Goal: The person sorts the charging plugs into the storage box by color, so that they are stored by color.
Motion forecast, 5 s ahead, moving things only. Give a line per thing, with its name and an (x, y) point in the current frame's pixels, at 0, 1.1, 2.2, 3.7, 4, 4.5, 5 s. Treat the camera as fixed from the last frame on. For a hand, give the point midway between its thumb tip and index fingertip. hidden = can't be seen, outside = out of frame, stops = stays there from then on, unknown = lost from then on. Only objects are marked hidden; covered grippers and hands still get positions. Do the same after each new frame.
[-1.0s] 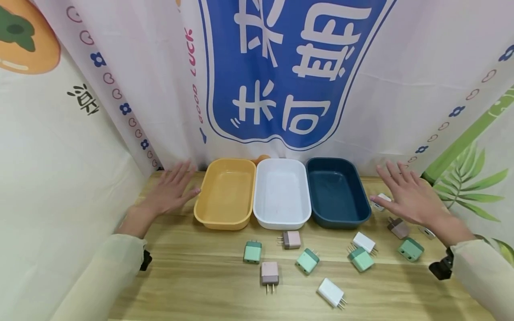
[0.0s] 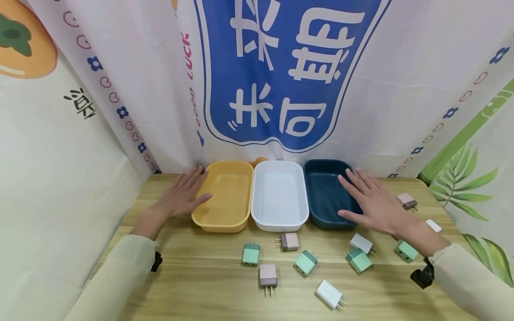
right hand: (332, 195) (296, 218) (270, 240) (245, 253) stops

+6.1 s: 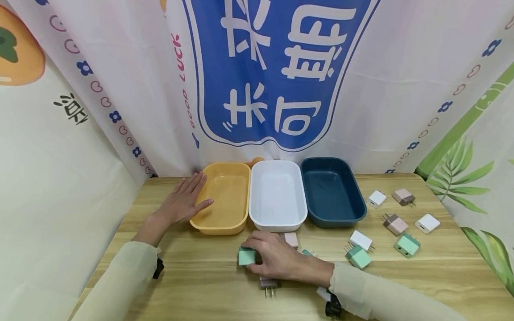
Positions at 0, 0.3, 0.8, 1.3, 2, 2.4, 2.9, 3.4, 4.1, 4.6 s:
green charging plug: (247, 257) (244, 253) (243, 230) (238, 208) (234, 192) (233, 189) (231, 188) (229, 188) (236, 201) (236, 201)
right hand: (237, 256) (235, 252) (233, 229) (229, 209) (226, 193) (225, 188) (222, 187) (221, 186) (222, 183) (224, 183)

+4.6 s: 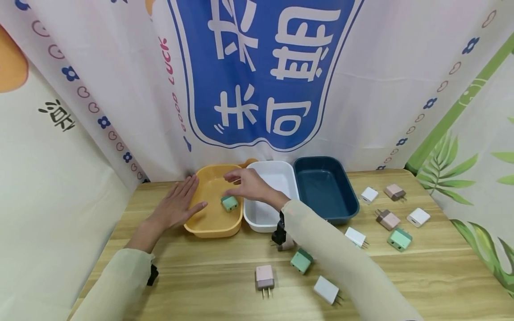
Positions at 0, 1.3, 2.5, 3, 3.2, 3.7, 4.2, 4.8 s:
right hand: (217, 186) (239, 198) (260, 215) (271, 228) (276, 235) (286, 252) (291, 258) (292, 260)

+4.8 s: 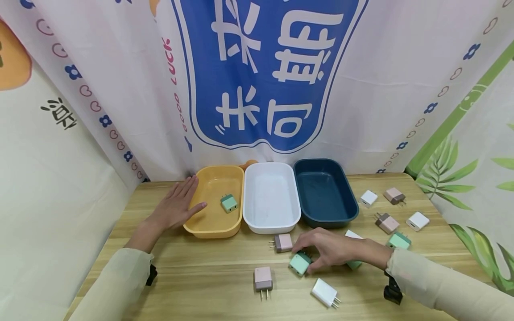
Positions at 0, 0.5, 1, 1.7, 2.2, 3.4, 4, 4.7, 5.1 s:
green charging plug: (300, 263) (300, 263) (292, 264) (270, 249) (253, 232) (228, 212) (225, 208) (226, 222) (229, 218)
right hand: (291, 261) (290, 263) (283, 264) (262, 251) (245, 233) (220, 212) stops

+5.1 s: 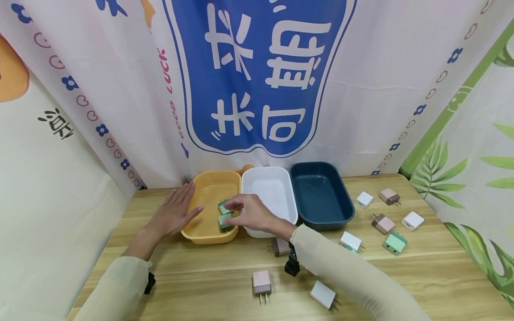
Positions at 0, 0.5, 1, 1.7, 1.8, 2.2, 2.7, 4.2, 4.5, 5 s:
right hand: (217, 215) (223, 216) (234, 220) (255, 228) (259, 229) (274, 235) (287, 242) (332, 257) (337, 257) (339, 259)

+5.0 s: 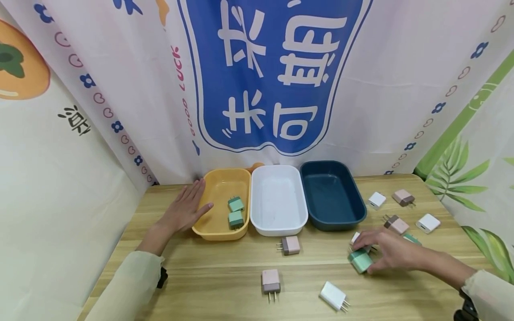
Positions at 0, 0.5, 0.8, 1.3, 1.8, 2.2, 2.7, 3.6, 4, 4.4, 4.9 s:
green charging plug: (361, 260) (361, 262) (358, 262) (349, 258) (334, 249) (324, 243) (306, 231) (282, 205) (272, 199) (264, 195) (257, 190)
right hand: (350, 260) (350, 263) (347, 262) (339, 258) (326, 250) (314, 242) (299, 230) (275, 208) (265, 201) (257, 197) (249, 190)

